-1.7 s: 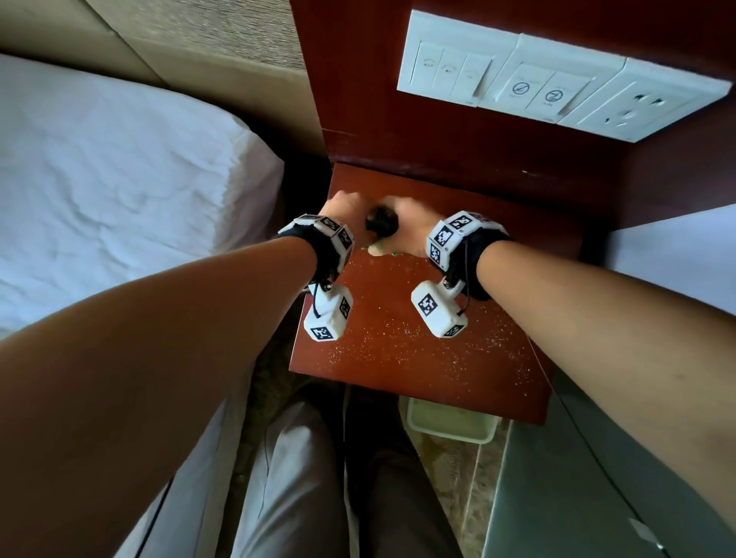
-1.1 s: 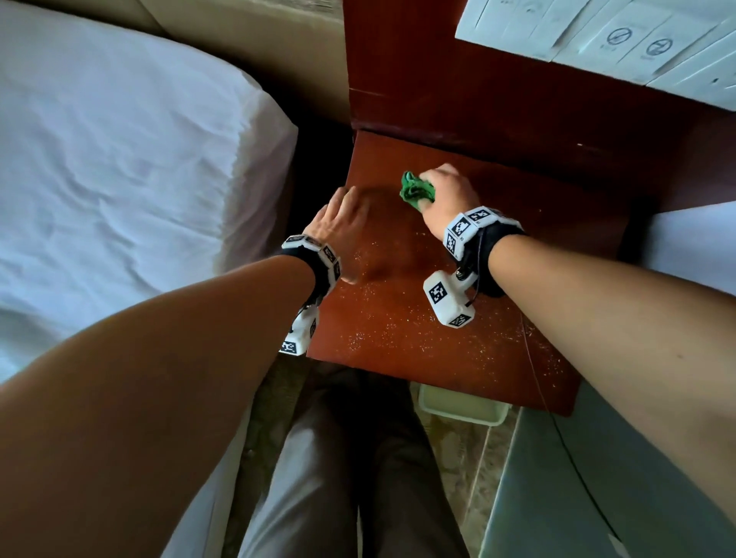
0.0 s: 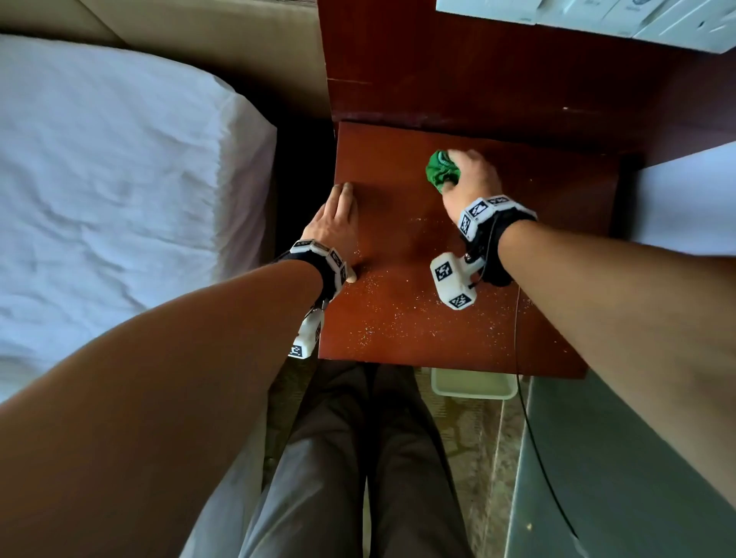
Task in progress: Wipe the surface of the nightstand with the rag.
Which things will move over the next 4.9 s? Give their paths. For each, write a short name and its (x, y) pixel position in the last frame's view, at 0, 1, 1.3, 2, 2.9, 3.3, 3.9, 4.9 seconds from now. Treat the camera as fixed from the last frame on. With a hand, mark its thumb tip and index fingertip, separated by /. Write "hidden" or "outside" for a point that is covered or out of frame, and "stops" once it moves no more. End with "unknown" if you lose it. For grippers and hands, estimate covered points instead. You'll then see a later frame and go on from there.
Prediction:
green rag: (442, 170) (499, 179) (497, 172) (508, 187) (494, 246) (460, 229) (540, 239) (541, 228)
left hand: (356, 285)/(346, 190) (407, 286)/(404, 191) (402, 290)/(402, 194) (405, 290)/(404, 193) (406, 290)/(406, 193) (404, 290)/(403, 193) (447, 289)/(453, 198) (480, 301)/(488, 207)
right hand: (451, 183)/(449, 154) (506, 188)/(511, 168) (504, 185)/(504, 166) (518, 198)/(516, 179) (505, 246)/(497, 232) (474, 233)/(461, 216) (539, 245)/(536, 232) (552, 235)/(544, 217)

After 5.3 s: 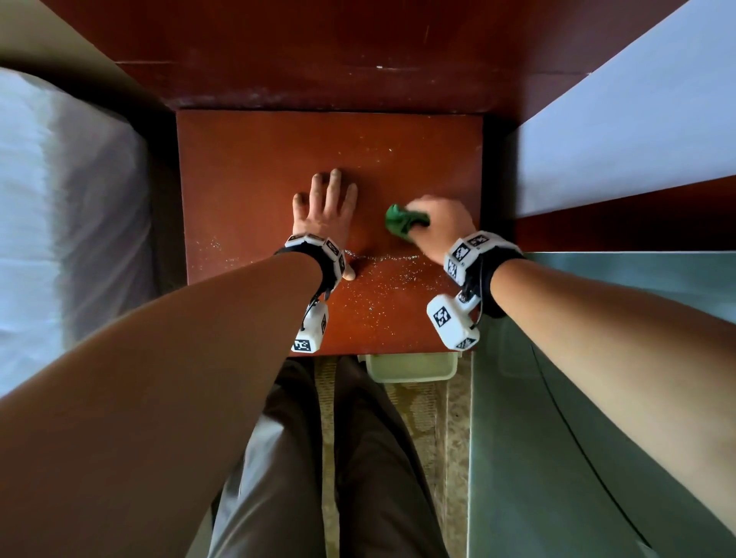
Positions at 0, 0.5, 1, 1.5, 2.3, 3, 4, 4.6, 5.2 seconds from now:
green rag: (404, 221) (439, 182) (439, 208) (456, 197) (466, 205) (453, 206) (425, 227) (384, 249) (404, 194)
left hand: (355, 281)/(347, 182) (355, 282)/(348, 182) (354, 281)/(348, 182) (355, 281)/(349, 181) (355, 282)/(350, 183) (356, 282)/(350, 183) (325, 282)/(311, 188) (312, 294)/(292, 194) (313, 294)/(292, 194)
right hand: (411, 223)/(401, 216) (451, 191)/(446, 171) (457, 212)/(442, 195) (476, 204)/(457, 185) (470, 212)/(473, 192) (458, 215)/(459, 189) (430, 235)/(431, 217) (394, 255)/(380, 234) (411, 203)/(411, 180)

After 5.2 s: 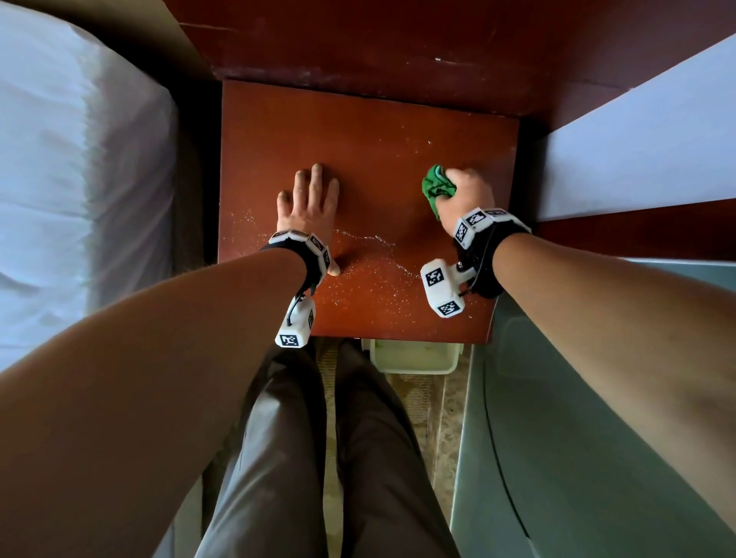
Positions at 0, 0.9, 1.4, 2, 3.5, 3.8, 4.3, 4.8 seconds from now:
green rag: (437, 186) (418, 187) (363, 264) (395, 183) (315, 264) (318, 221) (251, 194) (244, 164)
left hand: (338, 277)/(329, 175) (337, 277)/(329, 175) (337, 277)/(328, 176) (292, 270)/(289, 168) (288, 269)/(285, 169) (288, 261)/(286, 165) (234, 197)/(236, 184) (223, 168)/(232, 145)
right hand: (444, 196)/(445, 174) (425, 195)/(426, 175) (370, 268)/(356, 255) (402, 194)/(402, 182) (320, 268)/(308, 255) (313, 233)/(316, 215) (270, 205)/(277, 173) (310, 220)/(328, 172)

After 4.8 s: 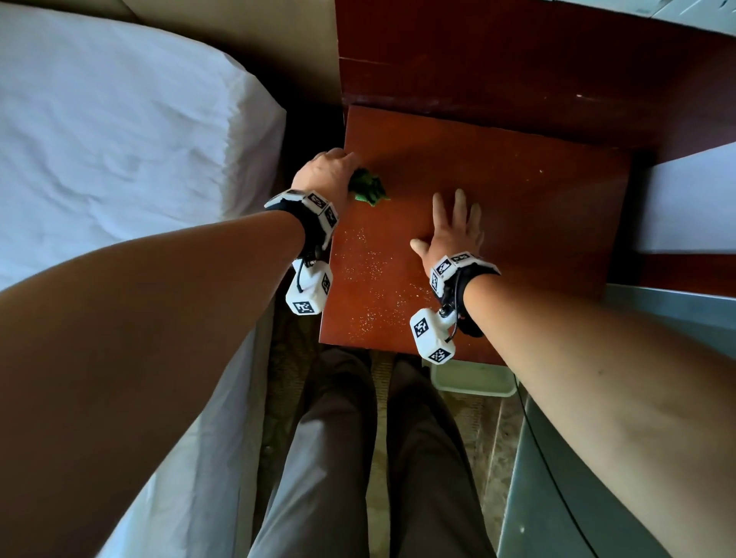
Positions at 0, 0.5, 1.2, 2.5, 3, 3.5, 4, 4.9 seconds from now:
green rag: (367, 186) (361, 253) (389, 214) (354, 248) (357, 307) (357, 236) (384, 300) (341, 291)
left hand: (348, 189)/(357, 168) (341, 247)/(361, 230) (367, 216)/(372, 192) (339, 252)/(354, 229) (347, 313)/(357, 291) (346, 246)/(349, 220) (371, 304)/(379, 280) (324, 302)/(331, 271)
right hand: (417, 241)/(439, 196) (415, 242)/(438, 197) (427, 250)/(447, 205) (403, 255)/(415, 205) (402, 256)/(413, 206) (403, 256)/(414, 207) (404, 255)/(415, 207) (398, 262)/(415, 210)

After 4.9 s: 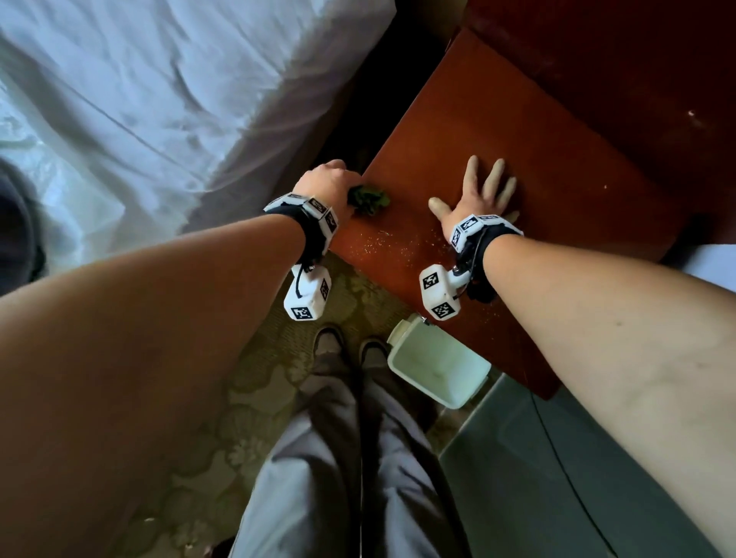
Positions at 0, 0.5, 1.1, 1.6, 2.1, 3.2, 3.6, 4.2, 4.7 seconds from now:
green rag: (368, 200) (363, 241) (343, 201) (381, 261) (359, 190) (383, 241) (393, 240) (427, 192) (442, 191)
left hand: (348, 201)/(368, 177) (348, 254)/(356, 224) (334, 215)/(335, 191) (372, 274)/(372, 255) (354, 209)/(347, 185) (368, 257)/(371, 227) (390, 254)/(382, 225) (391, 222)/(389, 181) (355, 279)/(375, 185)
right hand: (434, 203)/(476, 161) (432, 203)/(475, 161) (433, 201)/(475, 161) (432, 203)/(475, 161) (433, 202)/(476, 162) (432, 202)/(474, 162) (452, 191)/(450, 169) (451, 194)/(433, 179) (453, 203)/(440, 181)

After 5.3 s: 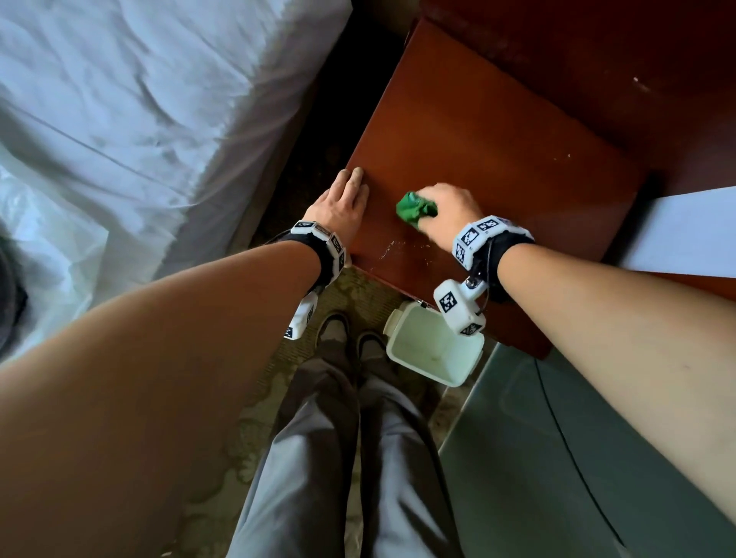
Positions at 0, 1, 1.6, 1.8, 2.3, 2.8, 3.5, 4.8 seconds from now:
green rag: (414, 208) (374, 236) (412, 276) (445, 213) (461, 165) (430, 263) (405, 274) (457, 241)
left hand: (351, 268)/(358, 180) (349, 263)/(357, 181) (358, 243)/(364, 179) (370, 275)/(381, 184) (376, 276)/(388, 183) (378, 271)/(389, 182) (379, 273)/(388, 183) (403, 257)/(419, 197)
right hand: (424, 217)/(416, 199) (390, 237)/(369, 229) (428, 273)/(399, 268) (450, 221)/(445, 209) (474, 176)/(470, 156) (447, 261)/(417, 255) (421, 273)/(390, 266) (476, 243)/(450, 230)

